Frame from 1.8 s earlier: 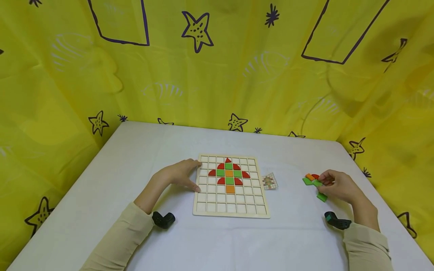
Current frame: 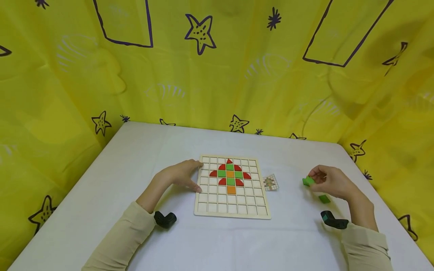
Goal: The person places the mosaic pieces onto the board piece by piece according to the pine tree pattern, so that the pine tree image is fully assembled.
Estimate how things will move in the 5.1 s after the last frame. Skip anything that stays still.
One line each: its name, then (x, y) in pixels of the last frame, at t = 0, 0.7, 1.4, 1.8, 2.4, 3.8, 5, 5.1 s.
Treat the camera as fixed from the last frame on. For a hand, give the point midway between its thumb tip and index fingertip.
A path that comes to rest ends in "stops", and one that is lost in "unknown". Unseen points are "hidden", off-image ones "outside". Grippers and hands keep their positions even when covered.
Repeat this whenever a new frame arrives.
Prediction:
green square tile: (310, 181) (289, 175) (269, 181) (257, 185) (244, 190) (241, 190) stops
right hand: (313, 184) (294, 178) (275, 185) (262, 189) (249, 194) (258, 190) (294, 187) (297, 186)

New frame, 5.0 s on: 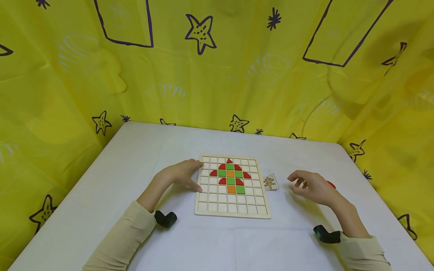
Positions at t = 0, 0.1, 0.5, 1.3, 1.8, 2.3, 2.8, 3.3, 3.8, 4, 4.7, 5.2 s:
green square tile: (305, 184) (305, 184) (305, 184) (307, 181) (306, 182) (300, 180) (284, 174) (269, 174) (251, 179) (243, 181) (226, 189) (223, 188)
right hand: (294, 186) (297, 186) (305, 185) (311, 186) (312, 186) (306, 185) (291, 179) (275, 179) (257, 184) (250, 186) (231, 193) (228, 194)

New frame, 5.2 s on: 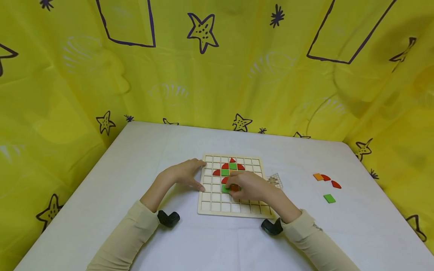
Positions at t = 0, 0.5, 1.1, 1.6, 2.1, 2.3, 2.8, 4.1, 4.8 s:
green square tile: (330, 199) (330, 199) (330, 199) (330, 199) (330, 199) (330, 199) (330, 199) (320, 197) (294, 190)
right hand: (231, 194) (233, 193) (262, 182) (284, 181) (306, 185) (315, 188) (328, 197) (323, 200) (298, 194)

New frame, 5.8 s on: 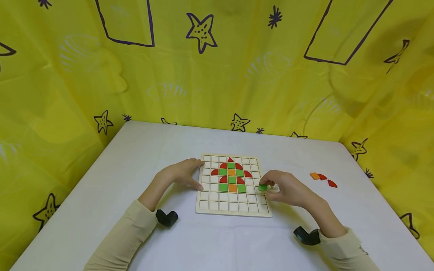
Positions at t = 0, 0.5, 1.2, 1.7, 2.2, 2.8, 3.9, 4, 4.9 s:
green square tile: (263, 187) (244, 192) (234, 197) stops
right hand: (267, 191) (248, 196) (237, 200) (246, 197) (271, 180) (295, 169) (315, 177) stops

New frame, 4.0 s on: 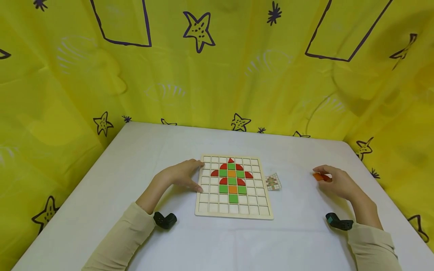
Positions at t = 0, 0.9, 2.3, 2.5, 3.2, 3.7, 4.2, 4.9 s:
orange square tile: (318, 177) (316, 179) (286, 173) (281, 175) (264, 182) (248, 191) (238, 206) (235, 208)
right hand: (319, 178) (317, 181) (289, 176) (283, 178) (267, 186) (251, 195) (240, 209) (238, 213)

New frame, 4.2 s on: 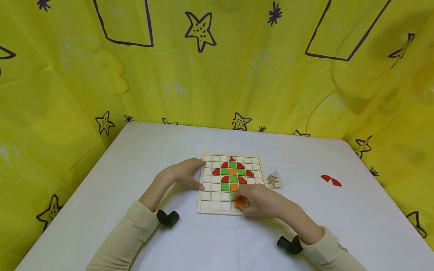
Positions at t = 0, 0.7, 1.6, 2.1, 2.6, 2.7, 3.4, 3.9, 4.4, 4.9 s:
right hand: (242, 207) (239, 210) (264, 189) (286, 177) (300, 171) (305, 169) (324, 167) (338, 171) (340, 181) (338, 184)

